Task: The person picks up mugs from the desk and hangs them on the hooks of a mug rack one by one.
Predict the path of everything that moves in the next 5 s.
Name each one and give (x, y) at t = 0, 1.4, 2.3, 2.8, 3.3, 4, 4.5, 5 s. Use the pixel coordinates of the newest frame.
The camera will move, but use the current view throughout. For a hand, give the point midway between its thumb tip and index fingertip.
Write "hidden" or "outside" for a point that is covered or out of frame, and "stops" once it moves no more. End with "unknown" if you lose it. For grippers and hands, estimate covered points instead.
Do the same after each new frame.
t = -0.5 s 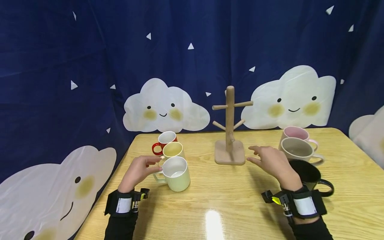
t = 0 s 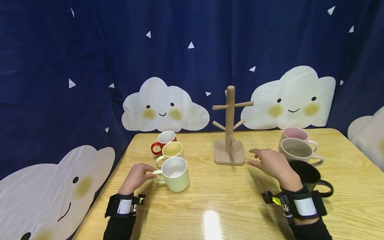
pale green ribbed mug: (175, 174) (230, 156) (237, 162) (237, 160) (255, 150) (247, 150) (245, 151) (242, 151)
left hand: (159, 174) (210, 150) (216, 154) (219, 151) (204, 141) stops
right hand: (250, 157) (257, 154) (242, 150) (237, 152) (252, 143) (249, 144) (246, 144) (249, 145)

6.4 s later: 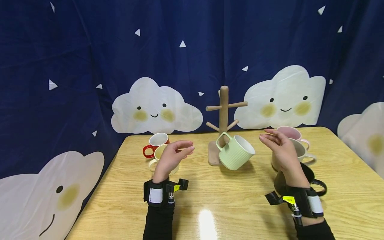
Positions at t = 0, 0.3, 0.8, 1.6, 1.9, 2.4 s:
left hand: (195, 145) (197, 151) (197, 156) stops
right hand: (262, 134) (261, 147) (258, 153) (248, 126) (228, 88) (222, 91)

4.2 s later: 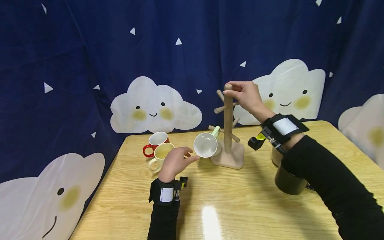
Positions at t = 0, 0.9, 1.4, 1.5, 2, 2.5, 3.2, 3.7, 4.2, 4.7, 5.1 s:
pale green ribbed mug: (206, 145) (205, 137) stops
pale yellow mug: (161, 153) (161, 153) (161, 153) (161, 153) (161, 153) (161, 153) (166, 158) (169, 159) (175, 150) (203, 150) (224, 158)
left hand: (198, 155) (197, 155) (193, 154) (193, 154) (194, 154) (196, 156) (153, 162) (159, 159) (162, 150) (188, 149) (207, 152)
right hand: (226, 89) (228, 89) (269, 122) (270, 128) (272, 139) (263, 151) (262, 152) (263, 152) (263, 152) stops

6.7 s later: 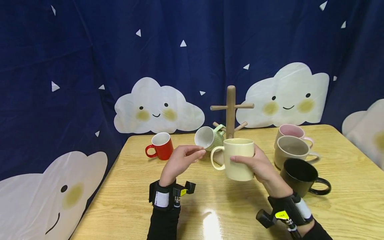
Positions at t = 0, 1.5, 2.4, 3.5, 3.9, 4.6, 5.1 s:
pale yellow mug: (239, 159) (244, 151) (232, 154) stops
left hand: (207, 152) (201, 151) (202, 152) (195, 150) (194, 150) (197, 160) (198, 161)
right hand: (235, 150) (244, 143) (242, 150) (272, 131) (271, 138) (262, 161) (260, 156)

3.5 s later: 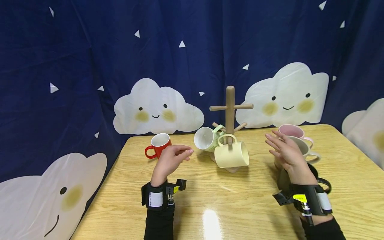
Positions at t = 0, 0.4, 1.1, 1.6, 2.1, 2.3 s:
left hand: (194, 151) (194, 151) (197, 161) stops
right hand: (272, 131) (270, 138) (262, 162) (260, 156) (246, 87) (233, 87)

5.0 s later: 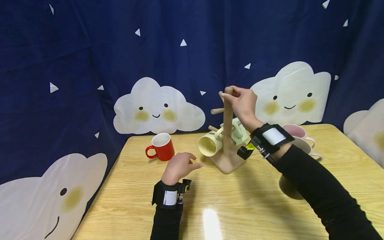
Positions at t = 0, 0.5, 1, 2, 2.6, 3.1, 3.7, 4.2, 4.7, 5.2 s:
red mug with white inside: (163, 147) (163, 147) (163, 147) (163, 147) (163, 147) (163, 147) (163, 148) (160, 145) (166, 137) (204, 142)
left hand: (201, 163) (200, 162) (200, 162) (200, 162) (203, 162) (158, 137) (153, 152) (149, 144) (152, 139) (188, 141)
right hand: (224, 93) (226, 92) (251, 97) (283, 139) (275, 152) (278, 152) (275, 154) stops

